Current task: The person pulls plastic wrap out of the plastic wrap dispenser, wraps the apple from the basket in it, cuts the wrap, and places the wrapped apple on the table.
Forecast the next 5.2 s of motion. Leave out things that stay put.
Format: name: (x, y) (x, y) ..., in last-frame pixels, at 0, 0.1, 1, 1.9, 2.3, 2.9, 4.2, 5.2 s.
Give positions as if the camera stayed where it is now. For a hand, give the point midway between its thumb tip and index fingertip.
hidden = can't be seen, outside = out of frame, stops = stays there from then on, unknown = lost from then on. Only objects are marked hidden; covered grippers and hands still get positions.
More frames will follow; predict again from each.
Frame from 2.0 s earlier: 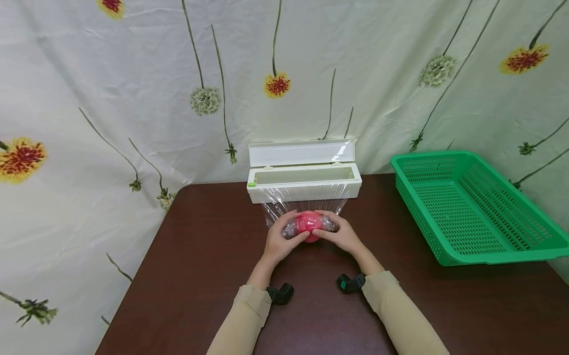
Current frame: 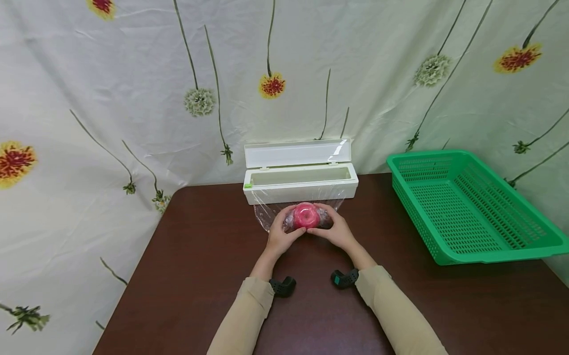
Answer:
red apple: (306, 216) (306, 216) (306, 218) (305, 217) (305, 216) (301, 205) stops
clear plastic wrap sheet: (300, 202) (300, 202) (299, 203) (299, 203) (298, 201) (270, 207) stops
left hand: (290, 216) (290, 215) (287, 216) (286, 216) (284, 214) (256, 197) (240, 184) (238, 185)
right hand: (300, 216) (300, 216) (300, 216) (299, 215) (302, 211) (293, 198) (257, 179) (245, 183)

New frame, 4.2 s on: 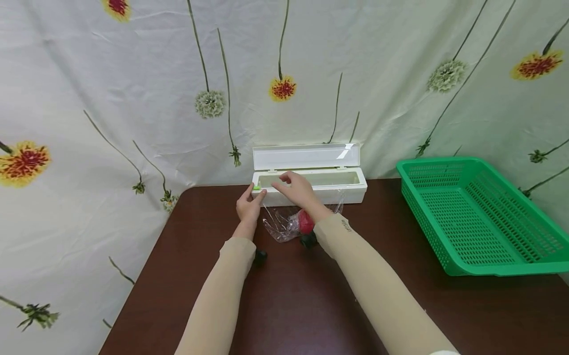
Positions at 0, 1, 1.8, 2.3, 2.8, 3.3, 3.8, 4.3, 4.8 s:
right hand: (265, 181) (253, 185) (252, 187) (251, 188) (250, 188) (249, 188) (251, 189) stops

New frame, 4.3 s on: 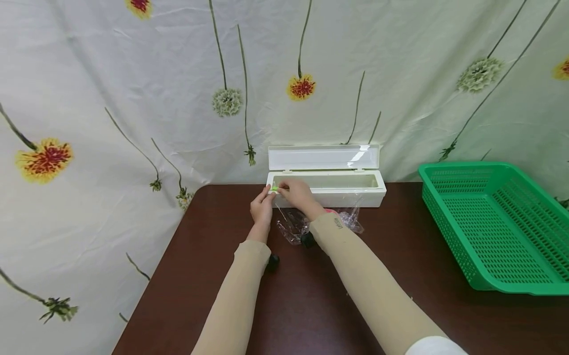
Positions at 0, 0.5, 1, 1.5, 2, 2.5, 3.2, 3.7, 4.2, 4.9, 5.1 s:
green slide cutter: (276, 188) (277, 188) (279, 189) (280, 189) (282, 189) (285, 189) (288, 188) (291, 189) stops
right hand: (267, 189) (269, 190) (271, 190) (273, 189) (275, 190) (277, 189) (280, 190) (283, 190) (285, 190) stops

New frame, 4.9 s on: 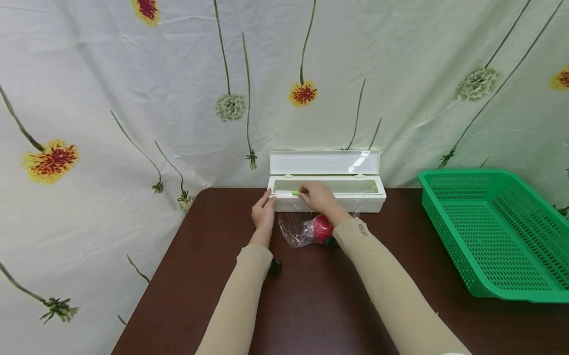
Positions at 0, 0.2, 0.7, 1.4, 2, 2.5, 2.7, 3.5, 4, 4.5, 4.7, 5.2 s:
green slide cutter: (296, 193) (296, 193) (298, 193) (299, 192) (301, 192) (302, 192) (302, 192) (316, 192) (316, 193) stops

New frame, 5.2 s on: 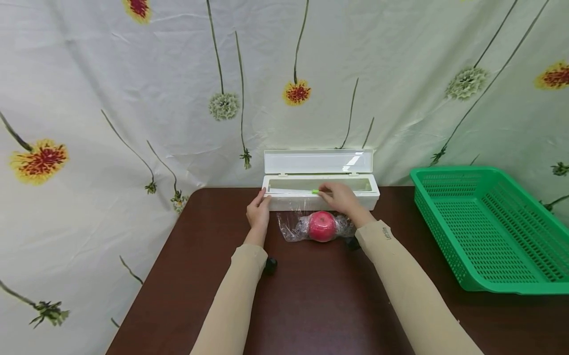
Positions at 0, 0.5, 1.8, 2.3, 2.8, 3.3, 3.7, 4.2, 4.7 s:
green slide cutter: (315, 191) (318, 191) (326, 191) (335, 191) (339, 191) (345, 190) (347, 191) stops

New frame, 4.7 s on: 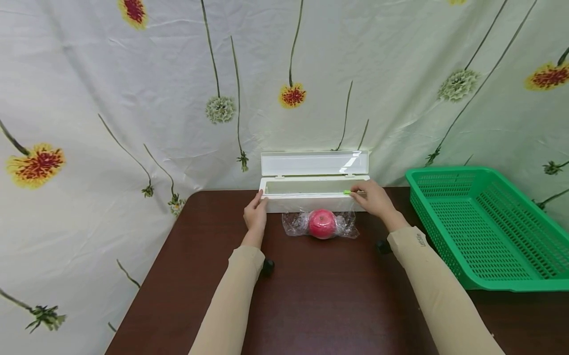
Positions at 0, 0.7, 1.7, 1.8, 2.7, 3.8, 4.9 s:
green slide cutter: (347, 192) (356, 192) (363, 192) (364, 192) (369, 192) stops
right hand: (339, 193) (348, 193) (356, 192) (356, 192) (362, 192) (361, 192) (349, 201)

